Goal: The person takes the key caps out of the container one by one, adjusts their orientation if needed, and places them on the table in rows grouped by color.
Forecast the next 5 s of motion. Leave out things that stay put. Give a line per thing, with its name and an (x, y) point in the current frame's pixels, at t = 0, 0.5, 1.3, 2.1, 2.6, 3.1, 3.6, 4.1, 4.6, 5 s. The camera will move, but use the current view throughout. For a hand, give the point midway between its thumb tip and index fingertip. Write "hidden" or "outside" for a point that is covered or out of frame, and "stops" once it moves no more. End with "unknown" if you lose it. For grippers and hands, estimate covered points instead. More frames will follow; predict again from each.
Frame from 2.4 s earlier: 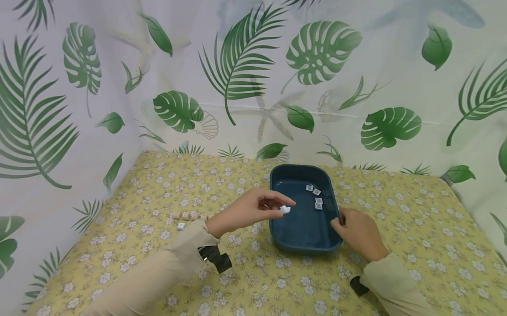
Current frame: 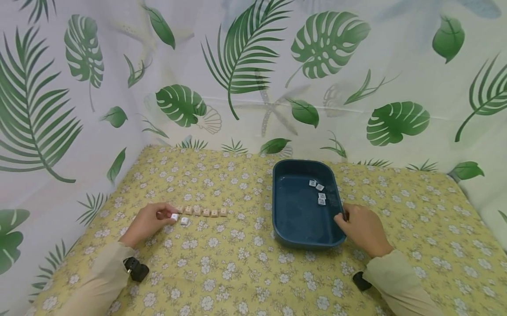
white key cap: (312, 183) (312, 183) (312, 183) (312, 183) (312, 183) hidden hidden hidden (302, 189) (281, 199)
left hand: (192, 212) (191, 213) (186, 205) (288, 165) (320, 174) (319, 178) (320, 175) (325, 175) (309, 189) (290, 198)

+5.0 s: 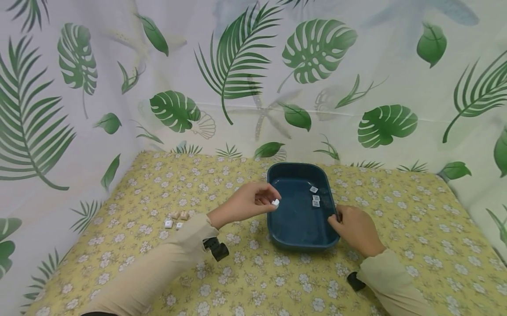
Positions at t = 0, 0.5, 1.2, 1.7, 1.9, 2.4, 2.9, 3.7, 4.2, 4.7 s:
white key cap: (276, 202) (261, 208) (240, 212) (200, 213) (192, 220) (190, 225) stops
left hand: (284, 201) (272, 206) (251, 208) (214, 210) (207, 216) (205, 221) (204, 222) (283, 177) (317, 175) (321, 181)

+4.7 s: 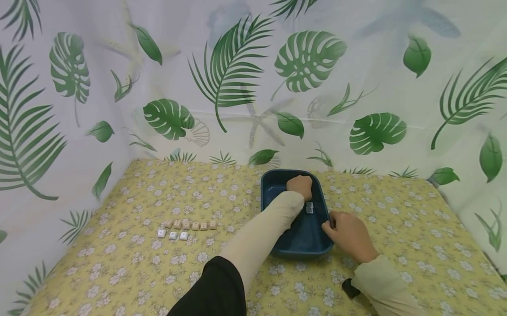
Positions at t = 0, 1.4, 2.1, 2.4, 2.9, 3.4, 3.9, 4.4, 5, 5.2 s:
white key cap: hidden (297, 193) (259, 214) (234, 217) (197, 225) (194, 233) stops
left hand: (315, 187) (306, 194) (269, 212) (246, 215) (211, 222) (209, 229) (208, 230) (216, 215) (303, 185) (317, 192)

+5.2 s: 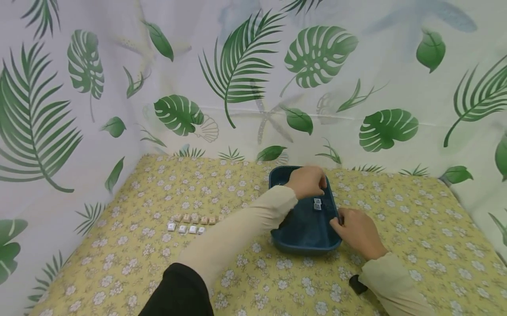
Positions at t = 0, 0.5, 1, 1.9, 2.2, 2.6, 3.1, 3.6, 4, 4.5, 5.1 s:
white key cap: (318, 207) hidden hidden (296, 210) (275, 212) (261, 214) (255, 216) (251, 219) (242, 223) (232, 225) (210, 224)
left hand: (325, 189) (322, 200) (322, 201) (305, 210) (286, 211) (271, 211) (267, 211) (261, 216) (255, 220) (243, 222) (223, 221)

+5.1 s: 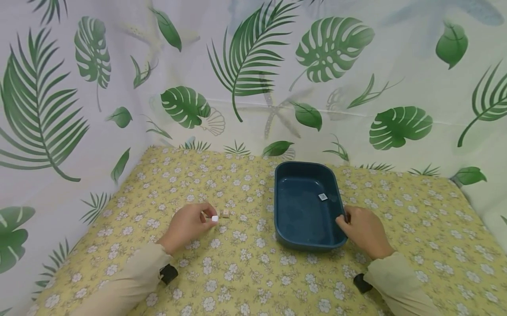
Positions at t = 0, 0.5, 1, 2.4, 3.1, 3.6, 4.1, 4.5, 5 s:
white key cap: (323, 197) (323, 197) (323, 197) hidden hidden (326, 189) (289, 196) (277, 203) (271, 206)
left hand: (228, 216) (231, 222) (230, 221) (332, 190) (333, 193) (327, 189) (299, 196) (288, 202) (282, 203)

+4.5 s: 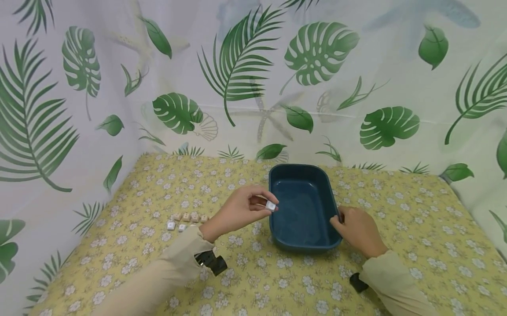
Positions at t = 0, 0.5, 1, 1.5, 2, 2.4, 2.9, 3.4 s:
white key cap: (271, 205) (265, 208) (263, 214) (254, 215) (230, 213) (223, 226) stops
left hand: (281, 204) (276, 205) (275, 213) (269, 216) (245, 211) (238, 223) stops

